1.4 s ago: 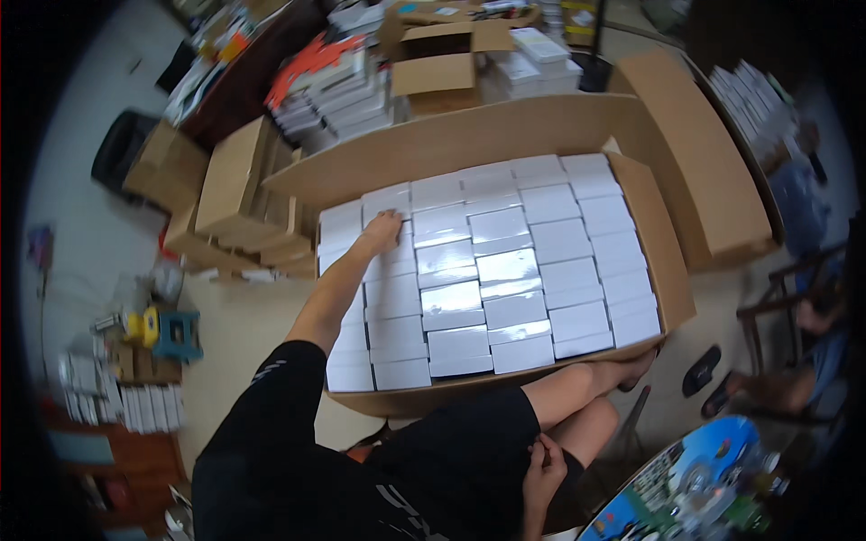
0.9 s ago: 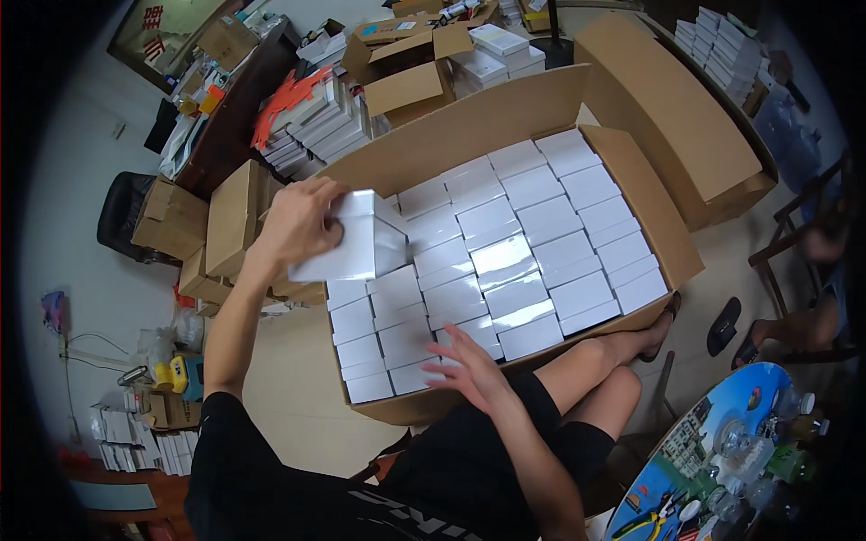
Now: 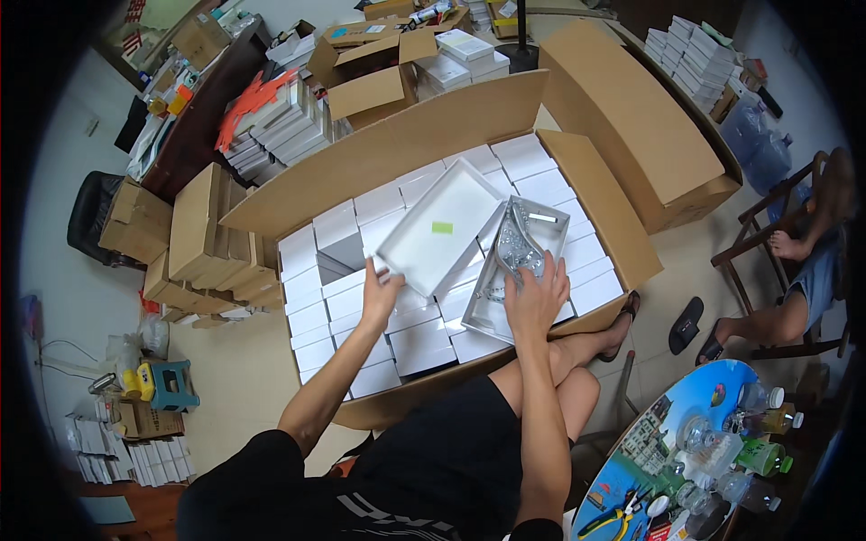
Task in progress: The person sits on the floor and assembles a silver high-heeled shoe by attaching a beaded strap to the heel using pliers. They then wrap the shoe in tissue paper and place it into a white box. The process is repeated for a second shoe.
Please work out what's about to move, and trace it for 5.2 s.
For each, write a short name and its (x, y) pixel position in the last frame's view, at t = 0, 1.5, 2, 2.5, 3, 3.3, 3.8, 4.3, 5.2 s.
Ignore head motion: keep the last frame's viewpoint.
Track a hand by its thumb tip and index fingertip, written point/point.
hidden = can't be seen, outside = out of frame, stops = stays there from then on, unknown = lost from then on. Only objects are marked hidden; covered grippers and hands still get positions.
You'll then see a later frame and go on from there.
silver high-heeled shoe with beaded strap: (516, 248) (494, 373) (487, 377) (527, 399) (497, 452) (483, 463) (475, 461) (477, 464) (507, 450)
left hand: (404, 275)/(376, 259) (516, 402)/(520, 385) (513, 410)/(516, 394) (515, 397)/(535, 393) (470, 437)/(490, 425) (475, 468)/(490, 461) (470, 438)/(458, 449) (483, 456)/(467, 464) (464, 487)/(464, 467)
right hand: (516, 279)/(529, 270) (496, 443)/(510, 414) (548, 445)/(542, 445) (575, 449)/(570, 440) (497, 487)/(495, 473) (487, 489)/(486, 476) (520, 493)/(520, 483) (486, 477)/(495, 463) (499, 481)/(512, 479)

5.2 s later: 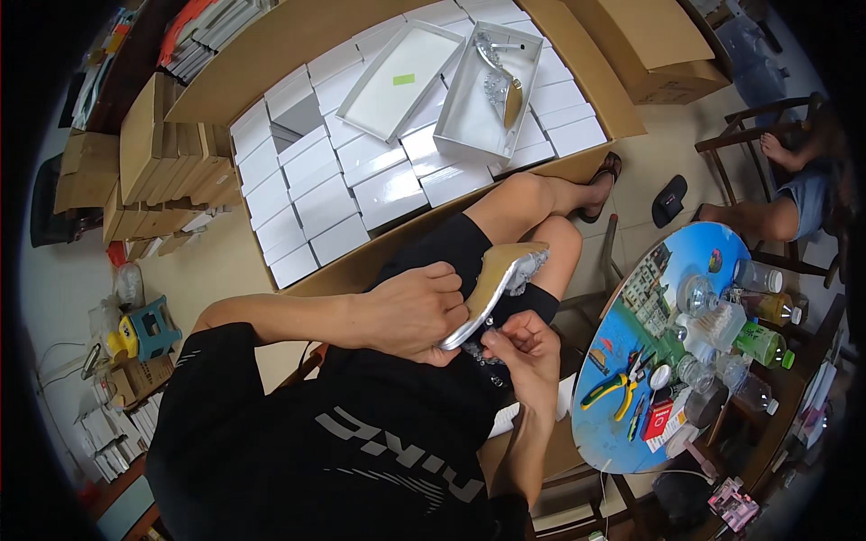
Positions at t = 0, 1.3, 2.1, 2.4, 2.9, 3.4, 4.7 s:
silver high-heeled shoe with beaded strap: (494, 293) (514, 300) (493, 283) (497, 267) (495, 240) (514, 234) (483, 261)
white foam shoe insert: hidden hidden hidden hidden (528, 314) (446, 301) (611, 273)
left hand: (449, 344)/(446, 318) (494, 303)/(487, 321) (458, 302)/(454, 316) (453, 303)/(460, 305) (461, 295)/(449, 287) (466, 292)/(472, 289) (423, 254)/(459, 269)
right hand: (488, 334)/(503, 331) (554, 341)/(557, 317) (500, 349)/(499, 341) (534, 335)/(544, 327) (535, 333)/(536, 306) (522, 304)/(507, 276) (619, 272)/(630, 263)

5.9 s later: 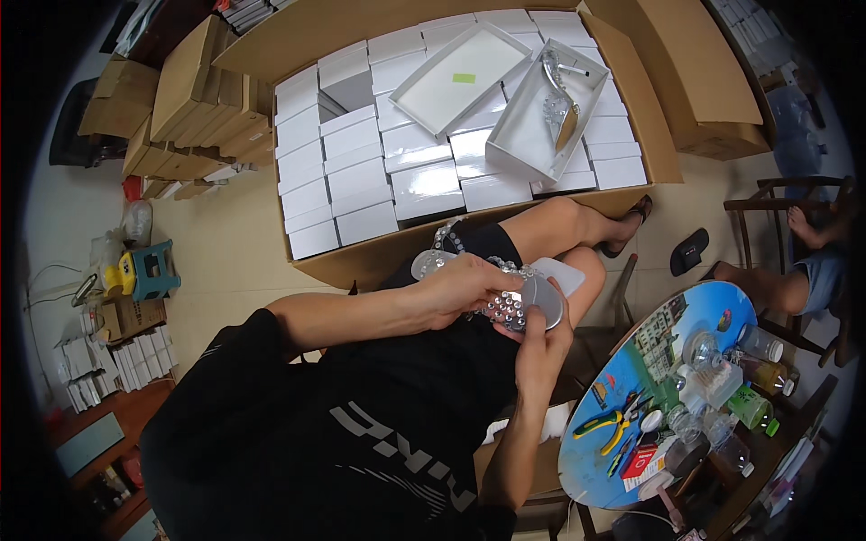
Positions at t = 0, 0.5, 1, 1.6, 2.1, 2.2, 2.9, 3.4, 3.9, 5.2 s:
silver high-heeled shoe with beaded strap: (501, 292) (500, 298) (505, 303) (510, 313) (511, 313) (514, 316) (515, 293) (512, 284) (523, 307) (529, 298)
left hand: (518, 281)/(517, 294) (514, 284)/(518, 292) (492, 262)/(507, 278) (502, 301)/(516, 285) (502, 297)/(509, 282) (508, 304)/(512, 285) (514, 301)/(521, 297) (509, 279)/(521, 284) (517, 301)/(524, 302) (516, 286)/(526, 293)
right hand: (535, 306)/(545, 279) (532, 317)/(543, 288) (533, 326)/(546, 295) (546, 327)/(549, 295) (545, 325)/(548, 294) (549, 323)/(552, 294) (558, 263)/(541, 276) (548, 270)/(532, 261) (552, 284)/(542, 275) (537, 309)/(573, 301)

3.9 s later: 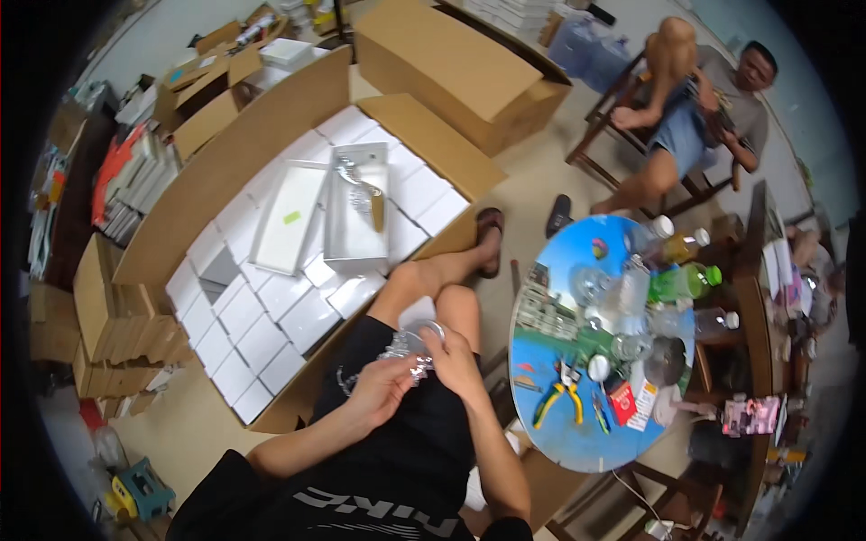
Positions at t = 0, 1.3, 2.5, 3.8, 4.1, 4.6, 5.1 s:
white foam shoe insert: (417, 314) (417, 314) (430, 286) (430, 294) stops
yellow-handled pliers: (562, 392) (562, 392) (562, 392) (567, 380) (564, 370) (562, 348) (565, 346)
left hand: (400, 355)/(408, 351) (400, 345)/(414, 344) (407, 349)/(411, 349) (536, 314)/(540, 311) (534, 310)/(539, 306) (529, 304)/(542, 294) (531, 301)/(533, 294)
right hand: (415, 325)/(408, 324) (425, 349)/(450, 325) (434, 285)/(437, 290) (558, 399)/(582, 380) (558, 391)/(581, 366) (564, 370)/(580, 346) (566, 368)/(582, 343)

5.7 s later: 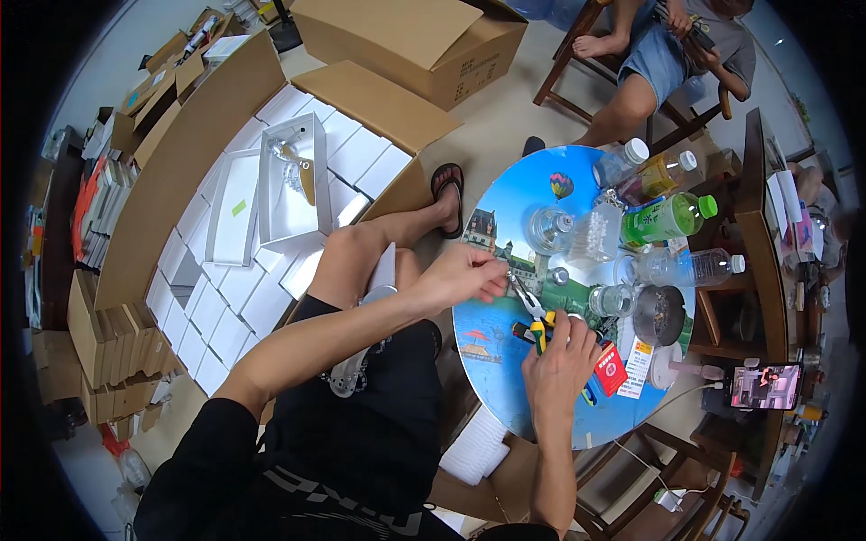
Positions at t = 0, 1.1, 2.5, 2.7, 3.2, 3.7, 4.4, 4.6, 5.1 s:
silver high-heeled shoe with beaded strap: (356, 350) (356, 350) (368, 328) (370, 327) (372, 329) (368, 329) (376, 335) (383, 346) (385, 351)
yellow-handled pliers: (537, 316) (533, 328) (597, 279) (603, 280) (602, 278) (598, 279) (591, 279) stops
left hand: (506, 268)/(506, 275) (510, 280)/(504, 292) (364, 337)/(371, 332) (374, 337)/(379, 331) (380, 325)/(386, 323) (383, 323)/(384, 329) (384, 335)/(391, 334) (391, 347)/(398, 350) (400, 355)/(406, 357)
right hand: (540, 348)/(560, 312) (536, 358)/(557, 320) (591, 292)/(615, 274) (594, 292)/(619, 275) (592, 291)/(618, 275) (591, 293)/(613, 277) (583, 291)/(609, 275) stops

